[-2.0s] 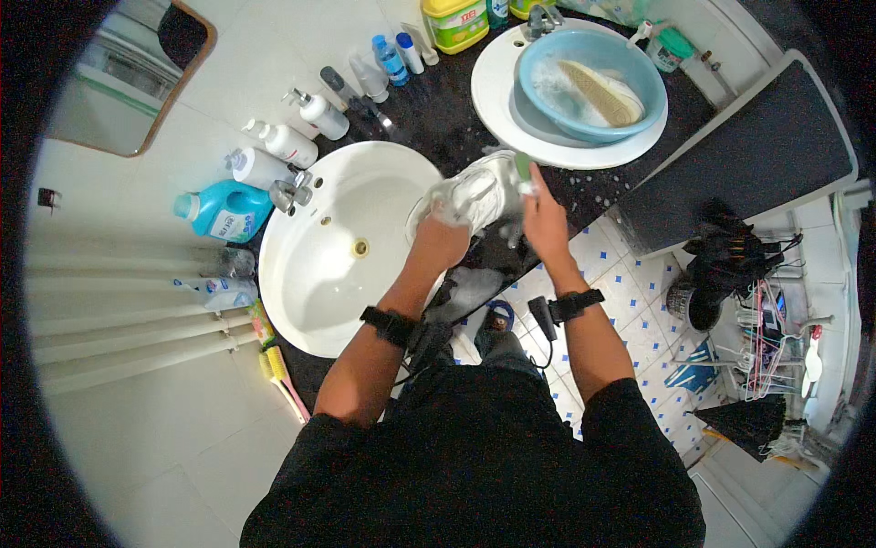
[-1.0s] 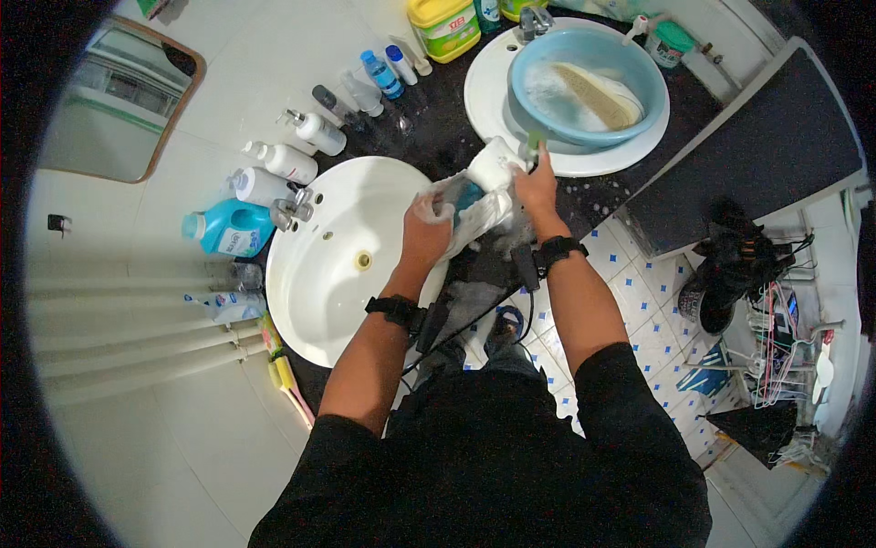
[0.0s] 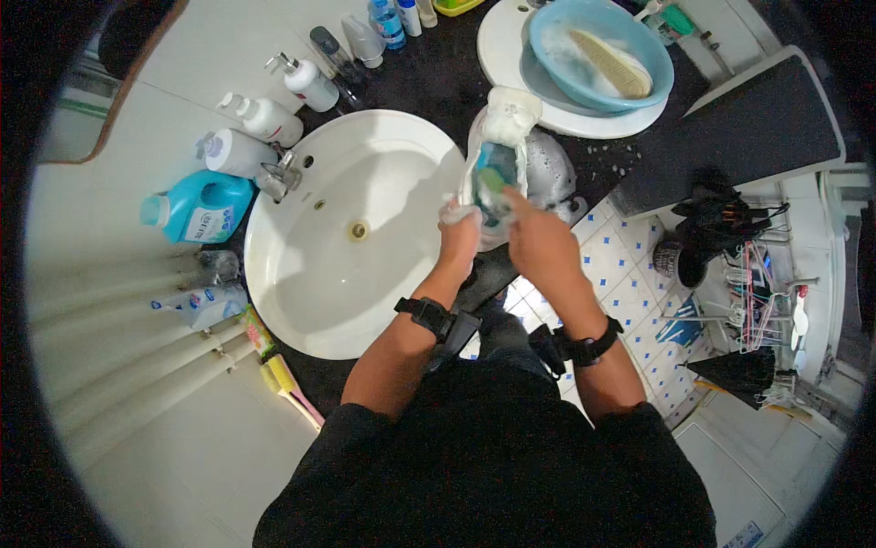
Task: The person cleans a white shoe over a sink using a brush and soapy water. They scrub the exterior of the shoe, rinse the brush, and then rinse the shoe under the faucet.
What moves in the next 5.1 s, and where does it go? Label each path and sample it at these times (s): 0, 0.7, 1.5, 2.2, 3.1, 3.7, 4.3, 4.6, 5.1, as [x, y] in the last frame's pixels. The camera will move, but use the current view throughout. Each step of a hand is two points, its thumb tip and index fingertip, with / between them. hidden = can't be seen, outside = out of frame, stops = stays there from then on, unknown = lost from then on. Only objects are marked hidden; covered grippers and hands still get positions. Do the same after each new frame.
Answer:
white sneaker: [498, 164] [497, 179] [497, 179] [497, 179] [497, 179] [497, 179] [497, 179] [492, 173] [470, 180]
green scrub brush: [498, 190] [459, 182] [339, 214] [333, 202] [377, 193] [393, 212] [509, 206] [501, 198] [484, 207]
chrome faucet handle: [271, 178] [271, 178] [296, 156] [291, 160] [274, 179] stops
left hand: [473, 210]/[463, 200] [368, 201]/[373, 189] [298, 124]/[295, 125] [296, 134]/[290, 132] [318, 153]/[310, 138] [382, 179]/[389, 188] [458, 167]/[448, 148] [481, 167]/[477, 139] [451, 149]/[425, 111]
right hand: [516, 228]/[513, 190] [487, 220]/[481, 209] [362, 234]/[357, 240] [354, 223]/[350, 228] [400, 238]/[404, 218] [417, 252]/[423, 229] [514, 232]/[519, 197] [519, 229]/[516, 202] [505, 229]/[499, 208]

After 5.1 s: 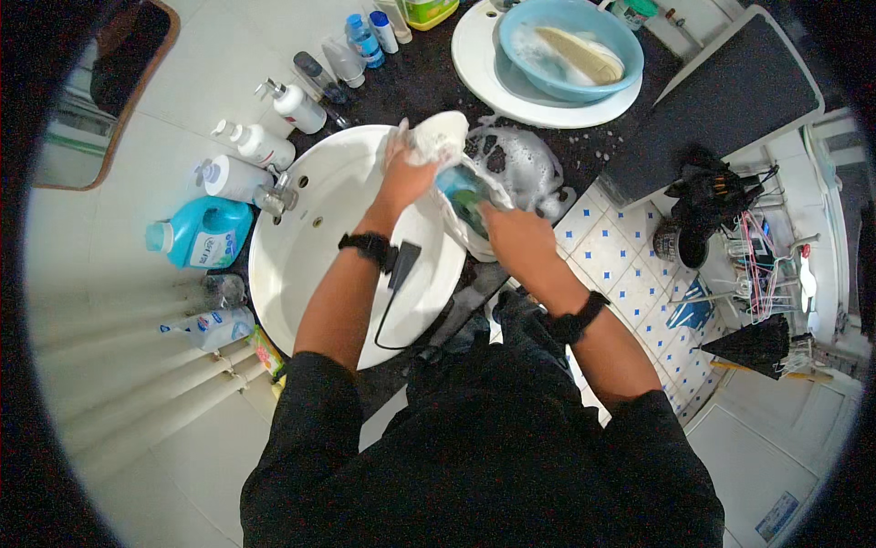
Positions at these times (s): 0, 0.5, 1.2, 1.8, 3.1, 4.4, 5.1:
white sneaker: [456, 181] [448, 177] [465, 194] [476, 204] [365, 247] [259, 289] [417, 207]
green scrub brush: [474, 207] [458, 190] [488, 196] [493, 207] [438, 228] [506, 180] [527, 194]
left hand: [436, 156]/[406, 122] [431, 155]/[425, 142] [434, 171]/[428, 163] [437, 183]/[425, 174] [324, 233]/[300, 215] [313, 219]/[312, 204] [361, 214]/[343, 204]
right hand: [497, 225]/[488, 206] [472, 218]/[470, 202] [515, 209]/[502, 197] [516, 220]/[503, 207] [457, 249]/[447, 225] [514, 210]/[513, 187] [545, 221]/[541, 198]

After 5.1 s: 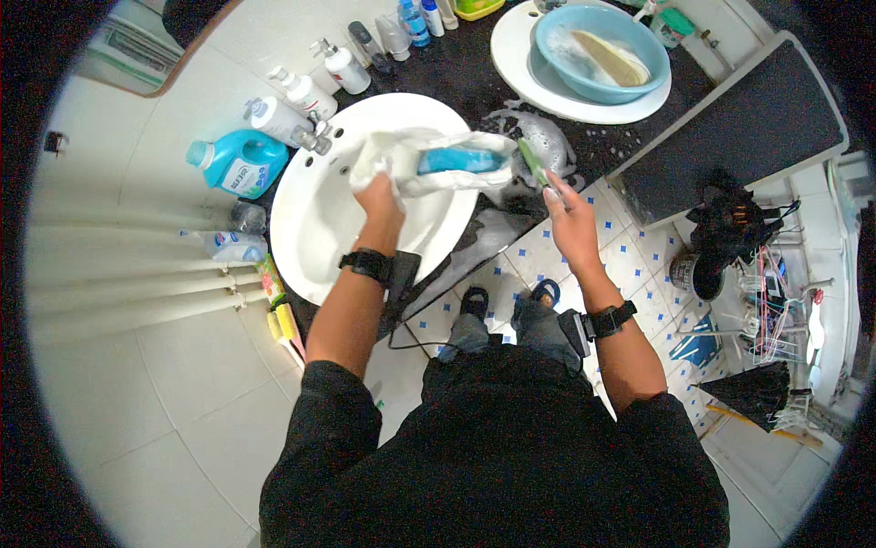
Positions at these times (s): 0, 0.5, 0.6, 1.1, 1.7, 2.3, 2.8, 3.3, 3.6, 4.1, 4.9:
white sneaker: [434, 162] [468, 173] [472, 175] [483, 177] [486, 173] [495, 178] [491, 162] [489, 154] [492, 155] [500, 158] [500, 158]
green scrub brush: [535, 167] [532, 176] [527, 177] [493, 190] [492, 180] [518, 180] [535, 179] [507, 180] [526, 174] [483, 187] [490, 185]
left hand: [385, 166]/[372, 155] [426, 183]/[414, 160] [437, 186]/[437, 152] [472, 214]/[462, 160] [478, 215]/[467, 160] [478, 185]/[460, 162] [464, 177]/[441, 159] [461, 179]/[444, 151] [461, 172]/[453, 148] [459, 160]/[457, 142] [466, 171]/[461, 138]
right hand: [548, 194]/[548, 174] [539, 195]/[539, 179] [539, 197]/[539, 181] [506, 197]/[510, 199] [505, 186]/[508, 184] [527, 196]/[526, 183] [537, 196]/[538, 174] [510, 198]/[506, 177] [527, 196]/[520, 177] [498, 196]/[496, 185] [507, 198]/[503, 194]

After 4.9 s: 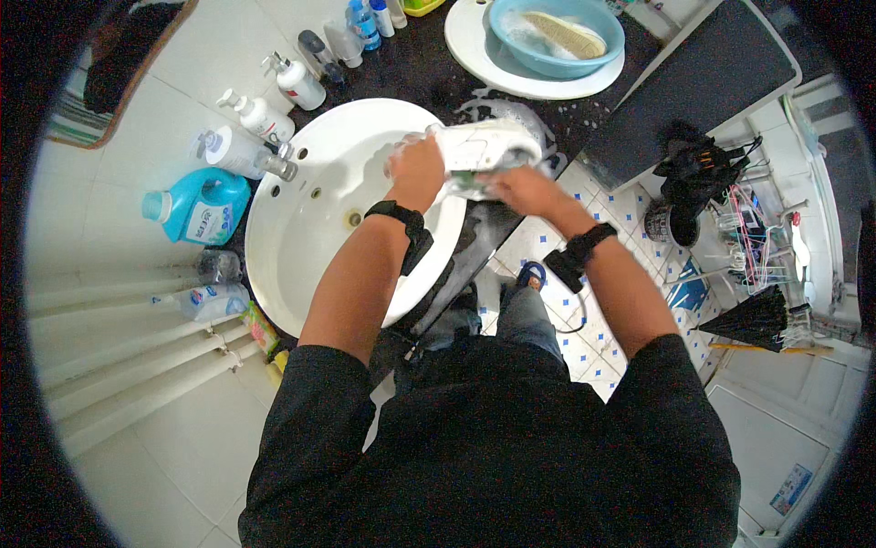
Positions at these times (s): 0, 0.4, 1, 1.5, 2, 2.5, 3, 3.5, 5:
green scrub brush: [472, 179] [479, 176] [462, 186] [458, 178] [474, 182] [461, 176] [461, 176] [466, 172] [512, 191]
left hand: [442, 170]/[430, 137] [440, 167]/[427, 137] [437, 172]/[422, 145] [430, 156]/[429, 126] [432, 172]/[420, 165] [426, 151]/[425, 114] [436, 152]/[438, 113] [445, 154]/[447, 114] [446, 165]/[438, 131]
right hand: [493, 189]/[486, 186] [494, 182]/[482, 176] [477, 195]/[461, 187] [479, 189]/[459, 176] [502, 193]/[475, 176] [494, 190]/[468, 172] [488, 197]/[465, 178] [482, 196]/[458, 175] [522, 213]/[503, 183]

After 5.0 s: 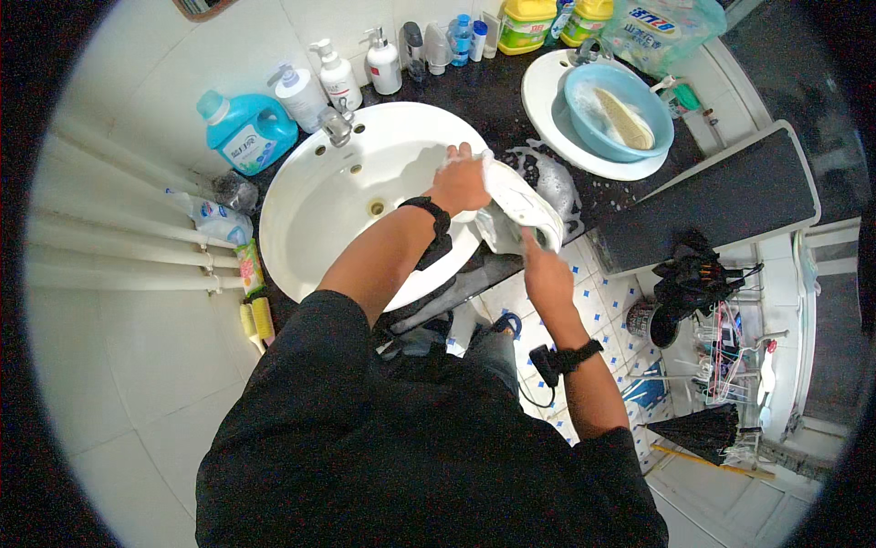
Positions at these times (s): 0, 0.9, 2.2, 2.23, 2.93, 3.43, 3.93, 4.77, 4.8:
white sneaker: [509, 199] [507, 180] [509, 180] [511, 181] [514, 175] [517, 182] stops
green scrub brush: [531, 237] [537, 208] [515, 215] [517, 215] [518, 205] [539, 199] [506, 216] [509, 209] [510, 208]
left hand: [483, 193]/[488, 160] [486, 192]/[469, 150] [492, 201]/[506, 162] [494, 202]/[510, 162] [489, 186]/[501, 151] [488, 196]/[513, 159] [485, 195]/[504, 165] [489, 183]/[514, 157] [490, 183]/[515, 157]
right hand: [533, 259]/[526, 227] [530, 230]/[533, 209] [517, 231]/[516, 213] [518, 231]/[517, 213] [517, 218]/[513, 206] [539, 215]/[534, 201] [508, 228]/[502, 219] [531, 220]/[529, 197] [528, 223]/[523, 201]

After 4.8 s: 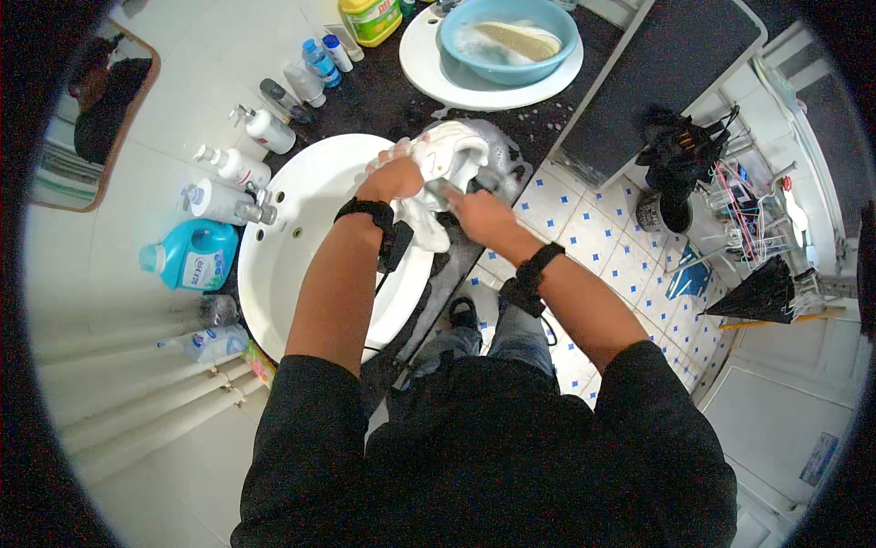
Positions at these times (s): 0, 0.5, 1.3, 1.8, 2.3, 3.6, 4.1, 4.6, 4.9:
white sneaker: [439, 159] [441, 161] [441, 162] [441, 162] [440, 161] [439, 168] [429, 162] [399, 178] [397, 181]
green scrub brush: [445, 190] [474, 161] [462, 190] [468, 191] [460, 185] [482, 175] [466, 171] [424, 156] [424, 151]
left hand: [412, 179]/[424, 140] [416, 184]/[425, 144] [414, 182]/[430, 141] [415, 185]/[430, 141] [411, 187]/[427, 142] [417, 191]/[432, 148] [411, 175]/[405, 161] [382, 196]/[374, 184] [367, 203]/[366, 210]
right hand: [469, 194]/[453, 176] [477, 187]/[465, 170] [475, 210]/[464, 190] [470, 214]/[458, 191] [475, 203]/[459, 182] [488, 206]/[476, 182] [494, 191]/[472, 166] [454, 155]/[430, 145] [441, 147]/[428, 143]

